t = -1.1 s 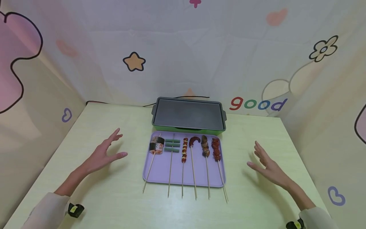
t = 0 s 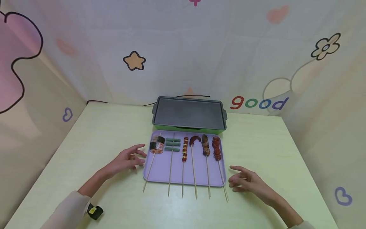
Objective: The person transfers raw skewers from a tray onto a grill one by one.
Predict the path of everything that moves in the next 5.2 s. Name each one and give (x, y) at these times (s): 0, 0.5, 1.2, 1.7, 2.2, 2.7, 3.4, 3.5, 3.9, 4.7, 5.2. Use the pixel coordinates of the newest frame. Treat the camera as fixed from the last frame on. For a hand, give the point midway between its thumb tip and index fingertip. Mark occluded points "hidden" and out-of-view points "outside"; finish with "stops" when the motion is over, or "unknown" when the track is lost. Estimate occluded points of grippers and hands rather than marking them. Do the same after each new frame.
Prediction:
red meat skewer: (217, 152) (217, 152) (217, 152) (217, 151) (219, 153) (224, 150) (237, 138) (238, 135) (237, 124) (221, 114) (217, 115)
right hand: (230, 168) (226, 175) (223, 177) (223, 179) (226, 180) (229, 177) (236, 164) (237, 161) (236, 151) (225, 139) (221, 137)

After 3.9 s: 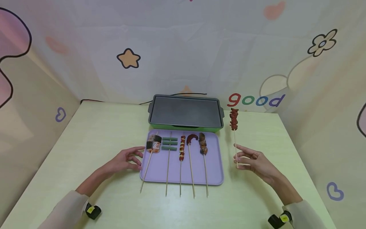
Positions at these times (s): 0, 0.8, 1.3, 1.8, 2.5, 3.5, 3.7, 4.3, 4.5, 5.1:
red meat skewer: (234, 122) (218, 113) (214, 113) stops
right hand: (233, 149) (222, 137) (219, 135) (219, 135) (222, 157) (214, 176) (213, 178) (209, 175) stops

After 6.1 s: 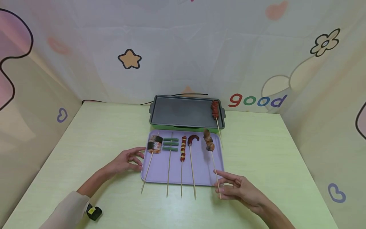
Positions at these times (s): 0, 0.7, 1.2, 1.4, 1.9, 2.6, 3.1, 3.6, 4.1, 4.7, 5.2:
brown meat skewer: (209, 143) (209, 130) (208, 115) (207, 114) (207, 113) stops
right hand: (216, 175) (214, 160) (212, 142) (211, 138) (209, 135) (208, 135) (210, 137) (219, 153) (211, 172) (198, 179) (195, 177)

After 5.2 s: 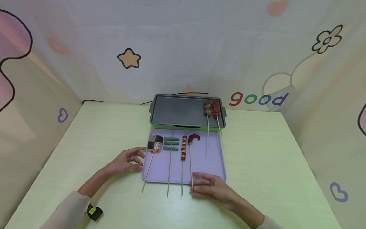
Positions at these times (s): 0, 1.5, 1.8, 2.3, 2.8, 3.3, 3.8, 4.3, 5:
curved octopus tentacle skewer: (190, 140) (191, 139) (189, 137) (188, 124) (196, 109) (196, 102) stops
right hand: (195, 177) (199, 177) (199, 178) (199, 166) (202, 147) (199, 132) (197, 128) (196, 129) (197, 133)

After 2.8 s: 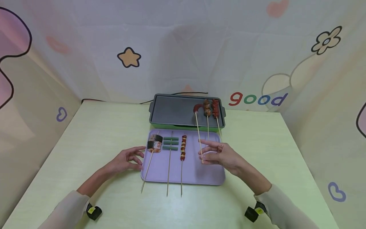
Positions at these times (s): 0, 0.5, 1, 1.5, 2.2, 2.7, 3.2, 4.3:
right hand: (201, 146) (199, 132) (196, 128) (195, 128) (197, 133) (208, 137) (237, 152) (223, 156)

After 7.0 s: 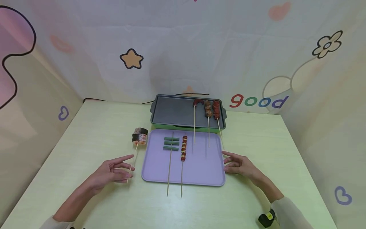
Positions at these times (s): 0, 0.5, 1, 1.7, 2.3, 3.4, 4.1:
seaweed-wrapped roll skewer: (140, 137) (137, 124) (148, 113) (162, 110) stops
left hand: (138, 161) (136, 150) (146, 139) (160, 130) (160, 130) (165, 176) (169, 176)

